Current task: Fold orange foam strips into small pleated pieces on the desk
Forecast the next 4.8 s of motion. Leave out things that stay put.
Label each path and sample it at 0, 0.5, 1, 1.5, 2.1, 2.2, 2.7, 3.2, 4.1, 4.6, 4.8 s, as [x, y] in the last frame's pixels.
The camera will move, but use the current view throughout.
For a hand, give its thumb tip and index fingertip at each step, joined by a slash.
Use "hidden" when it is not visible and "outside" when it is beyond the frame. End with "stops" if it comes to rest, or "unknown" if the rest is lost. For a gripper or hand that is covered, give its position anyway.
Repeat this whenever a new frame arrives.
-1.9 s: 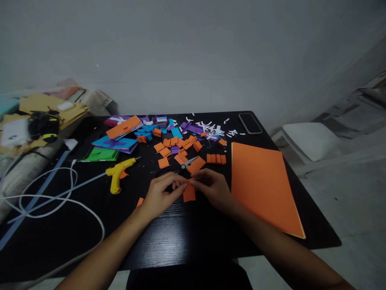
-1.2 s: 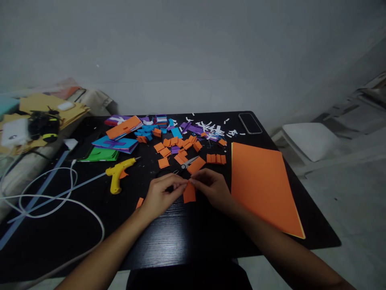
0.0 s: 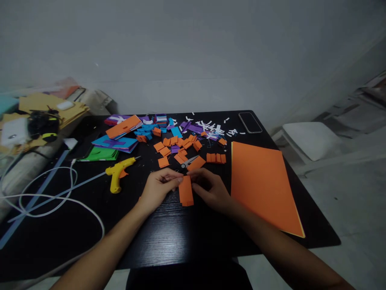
orange foam strip: [186, 191] [186, 190] [189, 183] stops
right hand: [192, 185]/[187, 176] [189, 184]/[188, 182] [190, 181]/[192, 178] [189, 182]/[192, 179] [189, 184]/[190, 179] [189, 184]/[190, 179] [188, 184]/[187, 179] [187, 187]/[189, 178] [185, 193]/[187, 180] [185, 194]/[185, 179] [188, 186]/[190, 172]

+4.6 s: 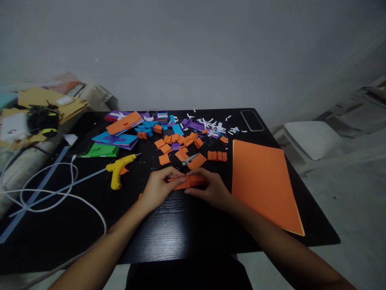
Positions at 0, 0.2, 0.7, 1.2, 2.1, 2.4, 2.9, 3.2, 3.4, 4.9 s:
right hand: [185, 192]/[186, 177] [188, 183]/[191, 170] [189, 181]/[193, 167] [189, 182]/[191, 176] [190, 178]/[188, 176] stops

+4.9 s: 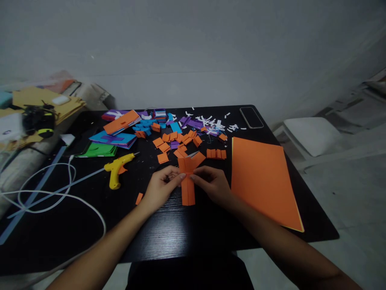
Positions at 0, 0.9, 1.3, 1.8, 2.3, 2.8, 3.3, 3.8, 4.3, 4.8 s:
left hand: [186, 175]/[184, 177] [189, 178]/[186, 178] [185, 179]/[183, 169] [186, 178]/[185, 173] [185, 179]/[183, 172] [184, 178]/[182, 176] [183, 182]/[188, 181] [184, 185]/[191, 181] [188, 189]/[195, 176] [186, 178]/[186, 172]

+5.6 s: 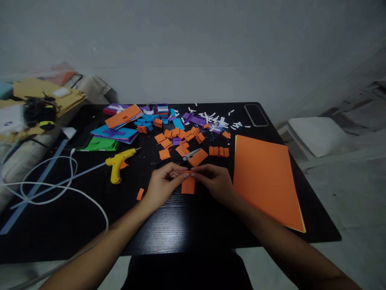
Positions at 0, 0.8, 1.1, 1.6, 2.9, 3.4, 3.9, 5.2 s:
left hand: [190, 175]/[187, 171] [190, 174]/[189, 175] [189, 176]/[187, 172] [189, 175]/[189, 172] [188, 174]/[187, 177] [189, 177]/[185, 183] [189, 179]/[183, 184] [189, 184]/[185, 186]
right hand: [190, 175]/[191, 171] [191, 175]/[191, 172] [191, 175]/[192, 171] [191, 176]/[191, 173] [190, 175]/[190, 179] [187, 180]/[189, 183] [194, 182]/[195, 183] [191, 182]/[193, 184]

